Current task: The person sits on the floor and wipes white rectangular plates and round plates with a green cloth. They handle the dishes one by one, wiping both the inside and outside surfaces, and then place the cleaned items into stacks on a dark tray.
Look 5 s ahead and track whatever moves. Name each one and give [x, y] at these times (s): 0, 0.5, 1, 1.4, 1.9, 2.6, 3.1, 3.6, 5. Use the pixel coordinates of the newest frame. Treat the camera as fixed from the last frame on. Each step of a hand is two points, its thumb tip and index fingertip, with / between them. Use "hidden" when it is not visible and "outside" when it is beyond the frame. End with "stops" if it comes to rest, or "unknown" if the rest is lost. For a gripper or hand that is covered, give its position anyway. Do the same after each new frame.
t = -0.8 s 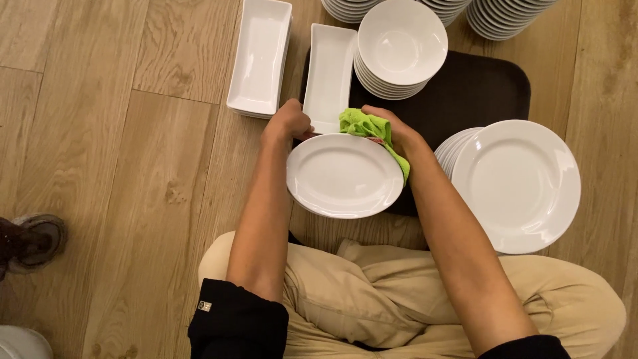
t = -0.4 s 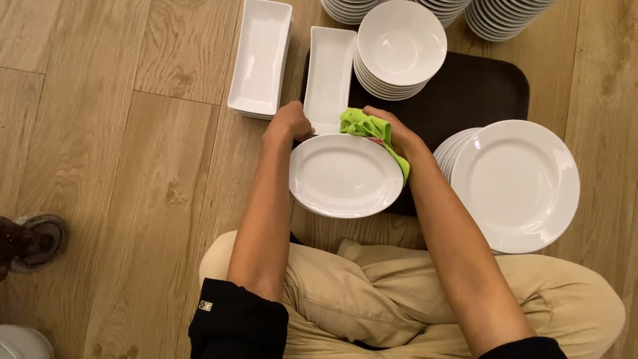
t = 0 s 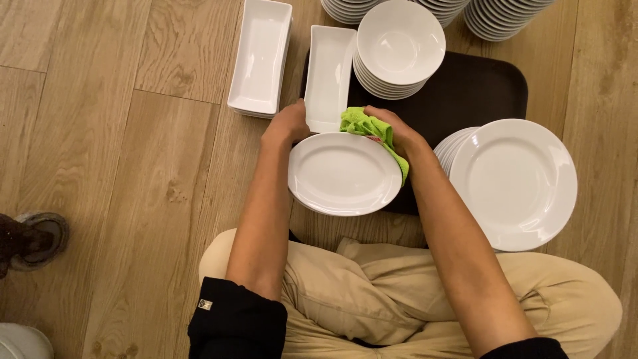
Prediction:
green cloth: [373, 131] [372, 130] [371, 132] [372, 133] [374, 134] [389, 147] [400, 167] [403, 168] [406, 167]
left hand: [308, 136]/[300, 115] [296, 128]/[302, 115] [298, 130]/[295, 114] [316, 146]/[300, 111] [319, 140]/[300, 109] [317, 143]/[295, 115] [313, 129]/[305, 144] [318, 134]/[307, 143] [305, 128]/[304, 145]
right hand: [360, 106]/[363, 112] [361, 113]/[359, 119] [351, 121]/[350, 128] [355, 117]/[357, 128] [355, 120]/[359, 130] [377, 126]/[377, 141] [400, 146]/[395, 159] [406, 147]/[399, 160] [407, 143]/[398, 154]

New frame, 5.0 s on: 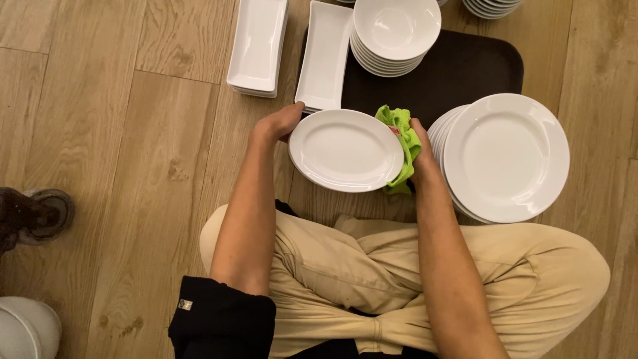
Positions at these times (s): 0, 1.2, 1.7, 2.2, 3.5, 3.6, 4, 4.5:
green cloth: [404, 144] [412, 149] [410, 145] [404, 133] [402, 128] [401, 125] [390, 111] [311, 74]
left hand: [305, 106]/[304, 124] [327, 119]/[325, 137] [306, 102]/[294, 123] [303, 104]/[296, 101] [295, 101]/[295, 99] [294, 101]/[295, 99] [284, 44]/[245, 24] [285, 62]/[224, 40]
right hand: [406, 120]/[397, 132] [408, 125]/[399, 137] [403, 124]/[396, 136] [402, 109]/[393, 119] [397, 110]/[390, 123] [401, 109]/[396, 119] [408, 77]/[415, 95] [303, 38]/[312, 47]

